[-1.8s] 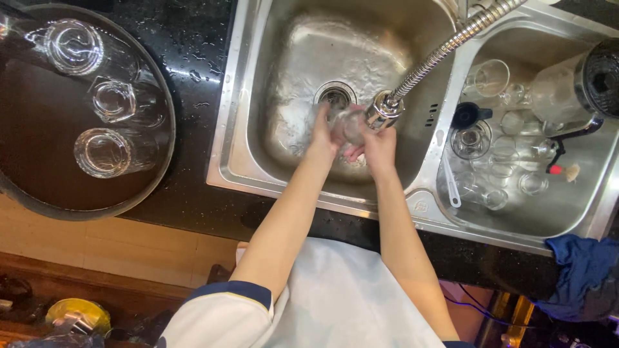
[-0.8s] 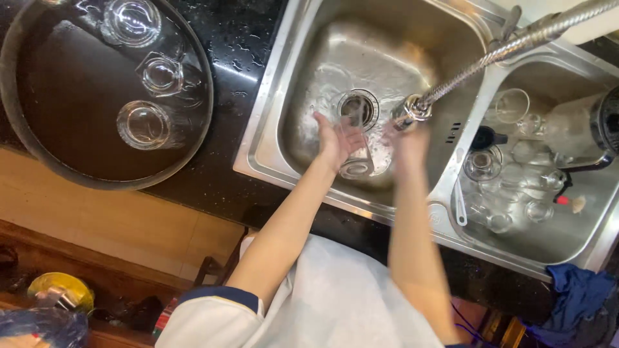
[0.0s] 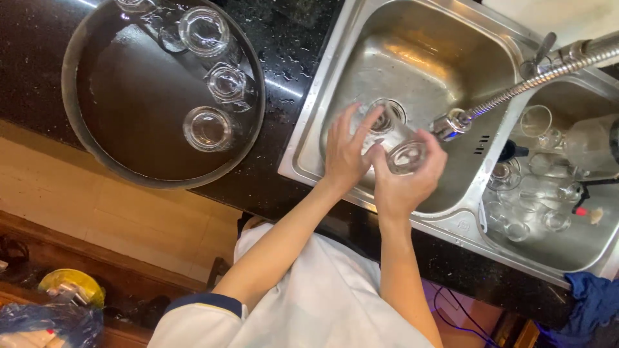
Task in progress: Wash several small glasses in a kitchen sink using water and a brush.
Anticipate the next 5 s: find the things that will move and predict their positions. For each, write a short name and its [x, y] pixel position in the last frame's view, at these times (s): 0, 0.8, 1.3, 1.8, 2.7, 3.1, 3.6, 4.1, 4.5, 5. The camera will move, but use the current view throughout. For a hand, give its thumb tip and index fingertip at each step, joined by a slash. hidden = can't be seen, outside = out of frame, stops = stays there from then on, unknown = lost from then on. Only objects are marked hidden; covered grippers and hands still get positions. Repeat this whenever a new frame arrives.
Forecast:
clear drinking glass: [395, 145] [157, 33] [163, 15] [153, 21] [178, 25] [178, 25] hidden hidden hidden hidden
short faceted glass tumbler: [504, 175] [504, 175] [504, 175] [504, 175] [504, 175] [504, 175] [504, 175] [504, 175] [521, 141] [444, 149]
chrome flexible faucet sprayer: [450, 125] [450, 125] [450, 125] [450, 125] [450, 125] [450, 125] [458, 79] [509, 91] [591, 103] [591, 103]
left hand: [379, 145]/[379, 108] [143, 52]/[67, 21] [157, 42]/[98, 10] [151, 34]/[79, 14] [162, 18]/outside [418, 114]/[412, 110] [425, 103]/[408, 72] [406, 105]/[411, 94] [416, 134]/[413, 133] [443, 168]/[439, 133]
right hand: [378, 148]/[418, 133] [74, 46]/outside [88, 16]/outside [107, 30]/outside [213, 35]/[227, 41] [389, 125]/[397, 109] [477, 134]/[479, 129] [472, 153]/[467, 153] [527, 152]/[512, 156] [462, 159]/[455, 170]

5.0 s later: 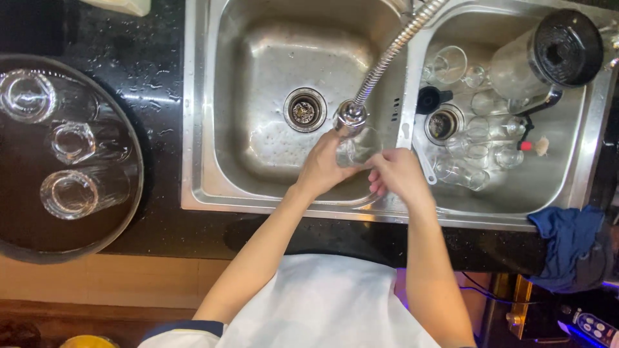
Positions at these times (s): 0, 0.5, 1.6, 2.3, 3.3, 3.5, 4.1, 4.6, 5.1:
short faceted glass tumbler: [356, 148] [343, 146] [342, 149] [335, 153] [349, 152] [344, 148] [345, 149] [338, 149] [345, 142]
rainbow sponge brush with white handle: [425, 164] [425, 164] [425, 164] [425, 164] [426, 153] [437, 129] [354, 168] [341, 157] [354, 170]
chrome flexible faucet sprayer: [350, 118] [350, 118] [350, 118] [335, 93] [321, 69] stops
faucet lever handle: hidden [444, 32] [439, 24] [431, 46] stops
black plastic cap: [429, 100] [429, 100] [429, 100] [429, 100] [448, 149] stops
left hand: [360, 168]/[347, 132] [355, 163]/[331, 125] [354, 164]/[338, 135] [340, 144]/[326, 146] [352, 161]/[333, 135] [331, 134]/[334, 124] [339, 137]/[337, 122] [321, 125]/[326, 136] [334, 134]/[336, 118]
right hand: [376, 155]/[372, 168] [404, 57]/[408, 36] [414, 13]/[410, 11] [339, 117]/[348, 74] [419, 133]/[418, 133] [430, 136]/[434, 129] [340, 159]/[337, 142] [340, 171]/[336, 147] [342, 159]/[335, 138]

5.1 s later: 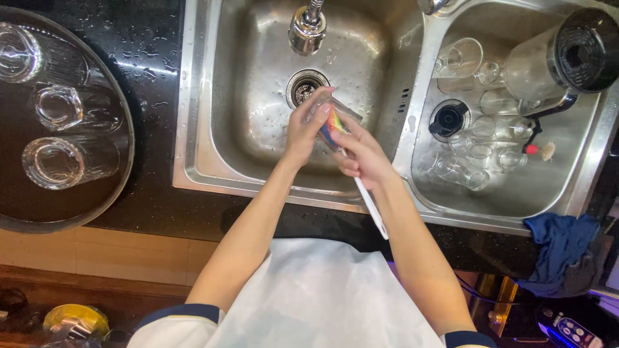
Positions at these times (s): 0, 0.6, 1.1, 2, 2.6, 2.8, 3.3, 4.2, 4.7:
short faceted glass tumbler: [336, 114] [325, 115] [313, 113] [343, 104] [329, 114] [322, 111] [321, 111] [327, 109] [328, 115]
rainbow sponge brush with white handle: [343, 145] [336, 148] [331, 140] [345, 138] [334, 141] [345, 145] [341, 129] [341, 127] [340, 144]
left hand: [326, 107]/[329, 91] [321, 106]/[328, 93] [299, 104]/[321, 102] [316, 104]/[321, 101] [319, 106]/[322, 91] [322, 111]/[330, 95] [307, 96]/[320, 89] [319, 95]/[327, 92] [319, 97]/[329, 98]
right hand: [335, 135]/[328, 113] [330, 127]/[326, 105] [309, 143]/[308, 119] [317, 132]/[321, 125] [316, 145]/[323, 123] [328, 131]/[323, 112] [335, 129]/[336, 109] [338, 131]/[341, 118] [342, 132]/[336, 141]

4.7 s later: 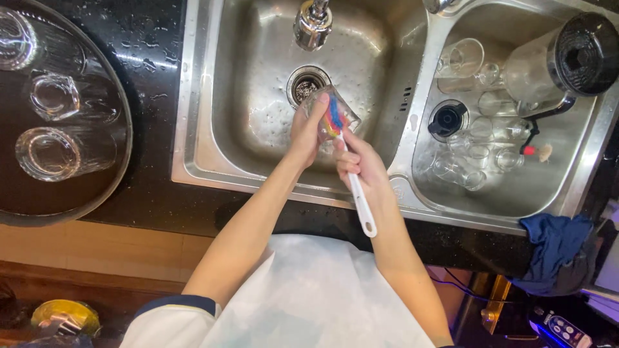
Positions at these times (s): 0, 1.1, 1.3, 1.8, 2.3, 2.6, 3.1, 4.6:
short faceted glass tumbler: [332, 113] [347, 115] [341, 117] [351, 115] [344, 114] [353, 123] [352, 136] [348, 130]
rainbow sponge brush with white handle: [342, 143] [345, 146] [350, 149] [392, 111] [368, 142] [368, 142] [375, 124] [369, 112]
left hand: [323, 95]/[334, 97] [337, 104]/[340, 101] [328, 98]/[336, 96] [339, 121]/[351, 115] [332, 119]/[355, 122] [340, 125]/[361, 132] [354, 140]/[363, 133] [345, 130]/[358, 131]
right hand: [346, 131]/[339, 139] [332, 149]/[350, 112] [332, 145]/[339, 128] [372, 102]/[391, 84] [383, 106]/[380, 110] [384, 111]/[392, 85] [381, 103]/[378, 105] [364, 91]/[359, 88]

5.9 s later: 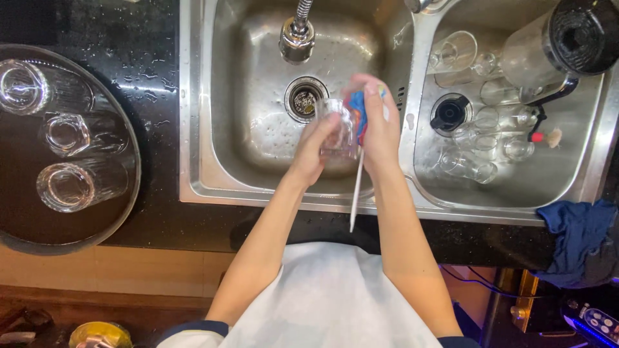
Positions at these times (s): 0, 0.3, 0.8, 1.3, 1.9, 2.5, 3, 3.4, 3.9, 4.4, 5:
short faceted glass tumbler: [338, 128] [326, 102] [315, 103] [313, 105] [328, 118] [338, 140] [335, 140] [337, 148] [344, 145] [343, 161] [345, 157]
rainbow sponge brush with white handle: [361, 126] [337, 144] [338, 146] [339, 144] [349, 157] [366, 137] [354, 120] [360, 121] [368, 125] [368, 144] [374, 146]
left hand: [340, 120]/[349, 115] [321, 106]/[314, 89] [317, 108]/[313, 98] [309, 110]/[314, 98] [350, 139]/[319, 105] [348, 141]/[322, 106] [322, 127]/[340, 123] [338, 137]/[347, 126] [334, 130]/[341, 126] [340, 140]/[359, 148] [338, 127]/[362, 139]
right hand: [372, 86]/[356, 80] [341, 136]/[367, 112] [337, 133]/[333, 128] [342, 134]/[345, 131] [354, 135]/[343, 138] [358, 130]/[360, 117] [352, 123]/[345, 95] [355, 119]/[358, 113] [366, 130]/[370, 116] [366, 135]/[357, 133] [373, 132]/[360, 131]

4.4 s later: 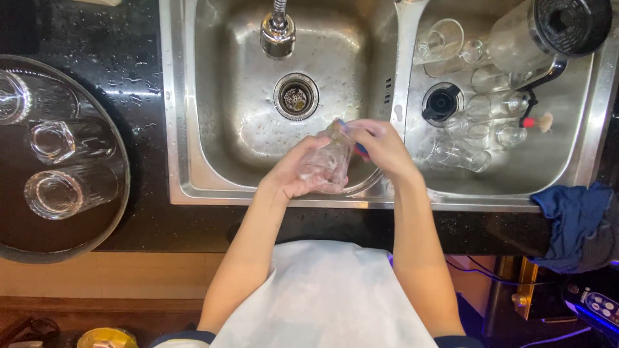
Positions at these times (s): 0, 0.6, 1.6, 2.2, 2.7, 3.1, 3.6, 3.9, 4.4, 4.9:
short faceted glass tumbler: [328, 159] [329, 155] [333, 74] stops
tall clear glass: [439, 42] [439, 42] [439, 42] [439, 42] [431, 71] [375, 100] [276, 116] [268, 108] [280, 84] [267, 82]
rainbow sponge brush with white handle: [354, 141] [361, 143] [327, 132] [360, 107] [341, 97] [317, 98] [277, 117] [290, 132] [298, 108] [284, 113]
left hand: [325, 139]/[346, 146] [322, 127]/[347, 137] [327, 123]/[320, 109] [346, 135]/[346, 123] [335, 125]/[337, 126] [321, 108]/[316, 103] [289, 103]/[298, 109] [275, 88]/[290, 98] [256, 64]/[296, 71] [244, 71]/[284, 67]
right hand: [352, 132]/[343, 131] [359, 129]/[346, 129] [343, 96]/[339, 99] [436, 66]/[424, 68] [434, 76]/[429, 81] [404, 122]/[388, 111] [340, 110]/[337, 109] [375, 2]/outside [367, 13]/outside [376, 0]/outside

